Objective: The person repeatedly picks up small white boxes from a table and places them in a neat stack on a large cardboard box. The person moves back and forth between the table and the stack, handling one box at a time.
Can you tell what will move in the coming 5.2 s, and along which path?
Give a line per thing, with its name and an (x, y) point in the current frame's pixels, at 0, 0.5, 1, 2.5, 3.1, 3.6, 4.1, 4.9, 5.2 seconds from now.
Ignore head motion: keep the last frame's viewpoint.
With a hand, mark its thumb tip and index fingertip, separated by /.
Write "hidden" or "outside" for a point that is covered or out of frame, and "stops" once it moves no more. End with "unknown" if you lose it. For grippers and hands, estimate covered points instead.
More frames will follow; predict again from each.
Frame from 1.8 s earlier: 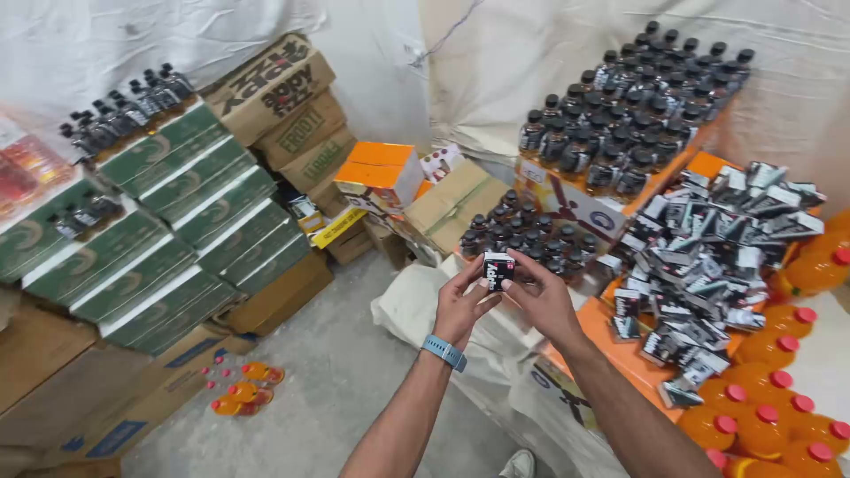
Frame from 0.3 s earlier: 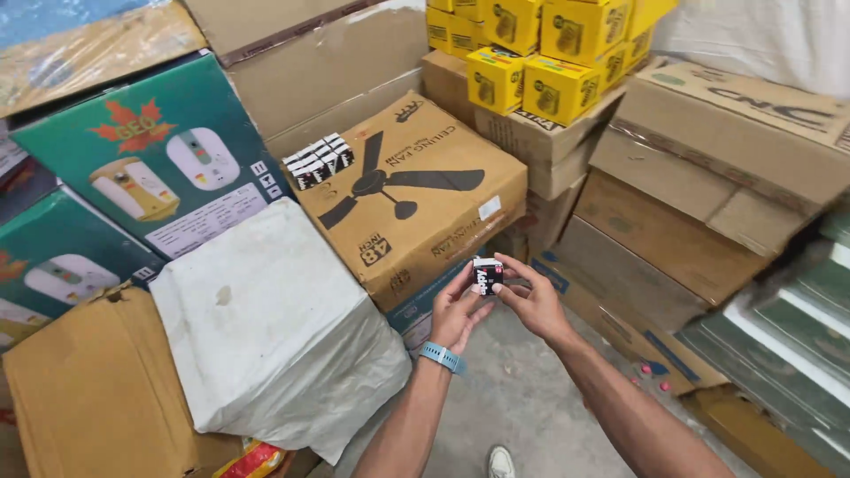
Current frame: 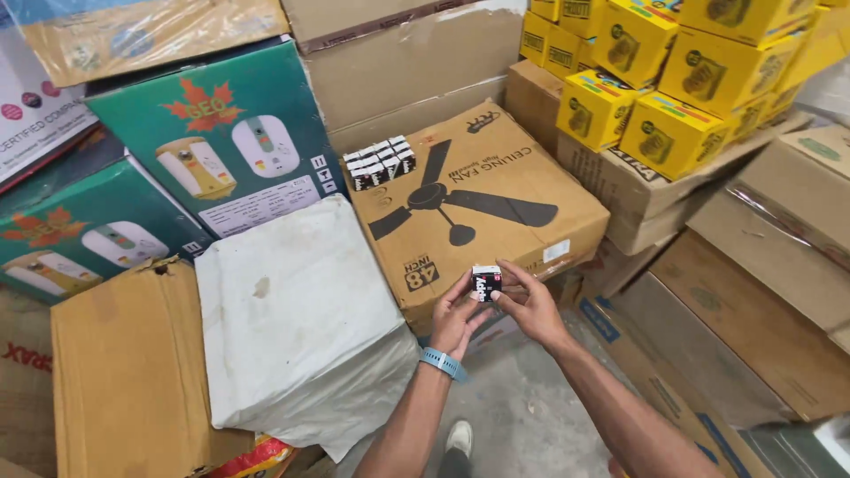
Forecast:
small black and white Appy carton: (486, 281) (421, 229) (381, 215) (367, 190) stops
left hand: (479, 292)/(470, 268) (413, 234)/(408, 220) (387, 231)/(374, 215) (369, 198)/(362, 172) (392, 232)/(408, 197) (505, 352)/(546, 323) outside unknown
right hand: (492, 294)/(498, 257) (429, 242)/(431, 218) (385, 220)/(387, 206) (392, 186)/(389, 172) (424, 230)/(433, 204) (534, 377)/(573, 348) outside unknown

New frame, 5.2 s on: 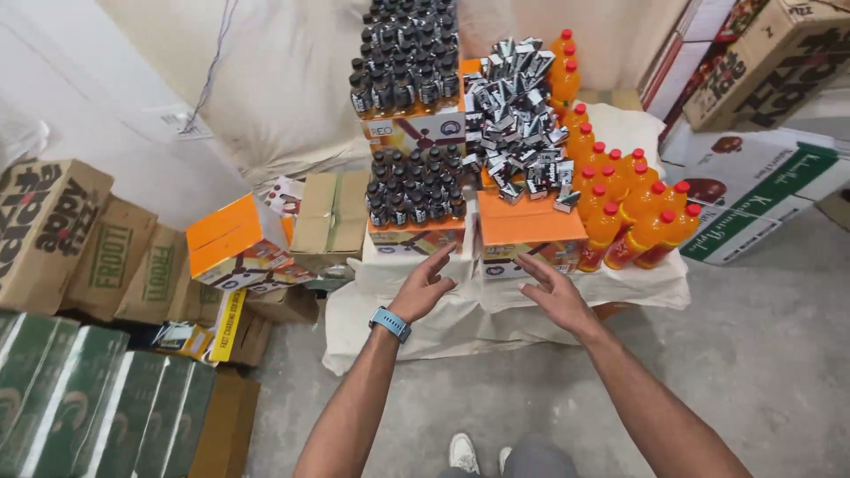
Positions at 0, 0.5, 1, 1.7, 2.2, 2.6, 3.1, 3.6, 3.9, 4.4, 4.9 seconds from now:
small black and white Appy carton: (510, 194) (510, 194) (505, 175) (500, 179) (448, 178) (364, 252) outside outside outside hidden hidden
left hand: (455, 285)/(458, 243) (506, 235)/(506, 207) (507, 197)/(489, 200) (495, 177)/(489, 172) (452, 191)/(436, 182) (373, 262)/(355, 257) outside outside outside unknown
right hand: (518, 290)/(517, 252) (539, 222)/(540, 202) (512, 182)/(514, 176) (507, 180)/(511, 176) (461, 170)/(458, 151) (374, 248)/(364, 226) outside outside outside unknown

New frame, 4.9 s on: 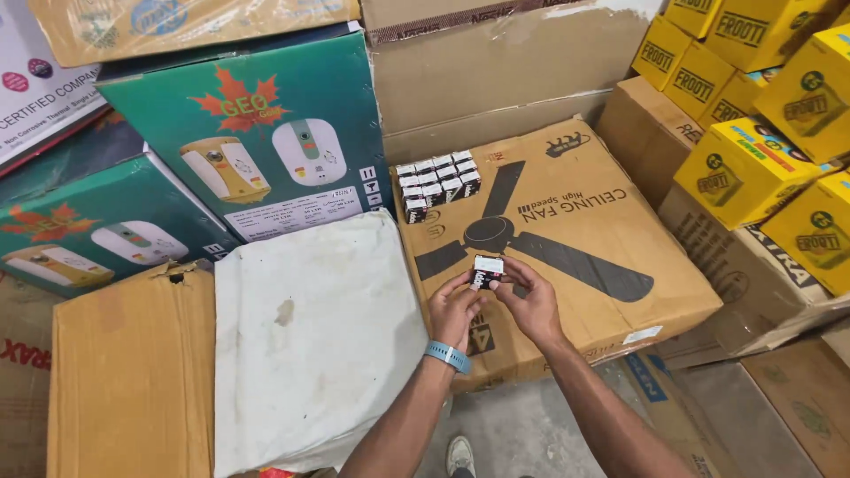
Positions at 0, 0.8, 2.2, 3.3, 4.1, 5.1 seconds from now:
small black and white Appy carton: (487, 272) (444, 224) (433, 206) (433, 206) hidden hidden
left hand: (481, 286)/(473, 270) (457, 242)/(439, 235) (454, 223)/(442, 207) (608, 356)/(637, 320) outside unknown
right hand: (494, 286)/(504, 255) (451, 232)/(452, 212) (453, 205)/(451, 193) (697, 422)/(734, 399) unknown

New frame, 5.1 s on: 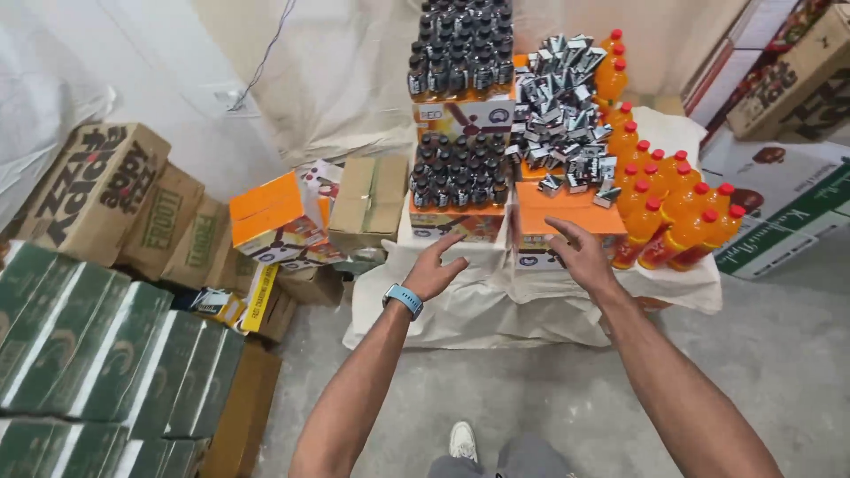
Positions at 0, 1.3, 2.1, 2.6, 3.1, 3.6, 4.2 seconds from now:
small black and white Appy carton: (550, 185) (557, 175) (560, 179) (560, 144) (532, 149) (430, 229) outside
left hand: (467, 260)/(467, 233) (557, 206)/(536, 203) (552, 195)/(543, 191) (550, 153)/(544, 149) (522, 159)/(514, 153) (421, 239)/(408, 231) outside
right hand: (545, 237)/(546, 216) (557, 194)/(554, 180) (563, 186)/(563, 174) (566, 158)/(567, 139) (541, 161)/(535, 139) (437, 236)/(421, 212) outside

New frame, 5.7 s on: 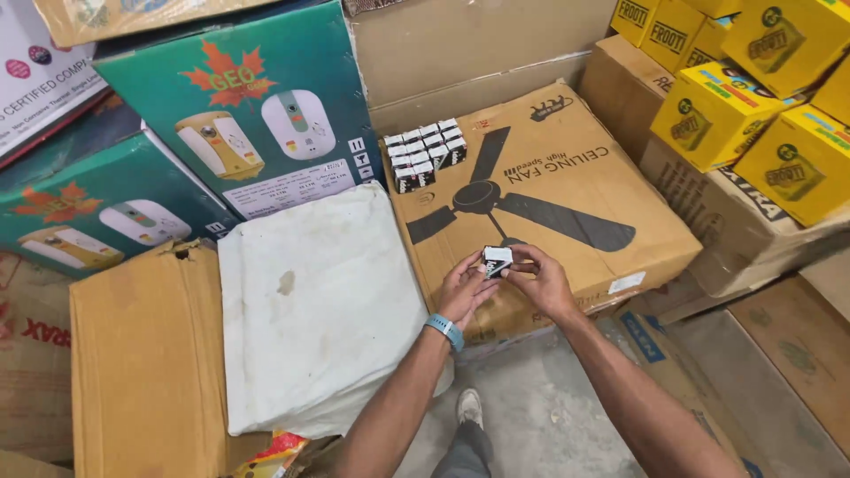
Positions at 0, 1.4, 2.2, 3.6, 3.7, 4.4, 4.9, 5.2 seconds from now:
small black and white Appy carton: (497, 260) (442, 171) (440, 153) hidden hidden hidden hidden hidden
left hand: (486, 265)/(482, 251) (455, 182)/(443, 184) (457, 171)/(459, 150) outside outside unknown
right hand: (503, 277)/(508, 246) (453, 180)/(448, 165) (484, 162)/(484, 147) outside outside unknown

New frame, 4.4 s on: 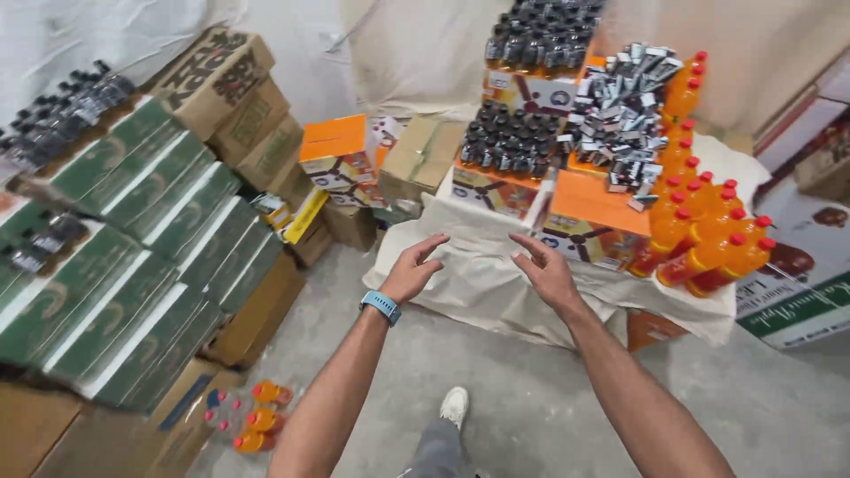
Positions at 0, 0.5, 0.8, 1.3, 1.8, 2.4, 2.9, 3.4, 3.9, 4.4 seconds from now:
small black and white Appy carton: hidden hidden (648, 190) (648, 190) (651, 182) (649, 184) (654, 164) (604, 156) (503, 202) (329, 374)
left hand: (440, 266)/(448, 236) (538, 197)/(552, 175) (575, 195)/(587, 177) (633, 194)/(630, 184) (646, 207)/(634, 199) (644, 201)/(633, 190) (651, 168)/(646, 156) (606, 161)/(592, 146) (505, 211)/(483, 199) (339, 382)/(303, 376)
right hand: (514, 256)/(512, 233) (614, 208)/(622, 194) (644, 200)/(653, 192) (661, 189)/(666, 181) (649, 179)/(656, 180) (663, 173)/(670, 172) (667, 157)/(662, 153) (617, 158)/(612, 143) (519, 203)/(507, 187) (348, 377)/(326, 358)

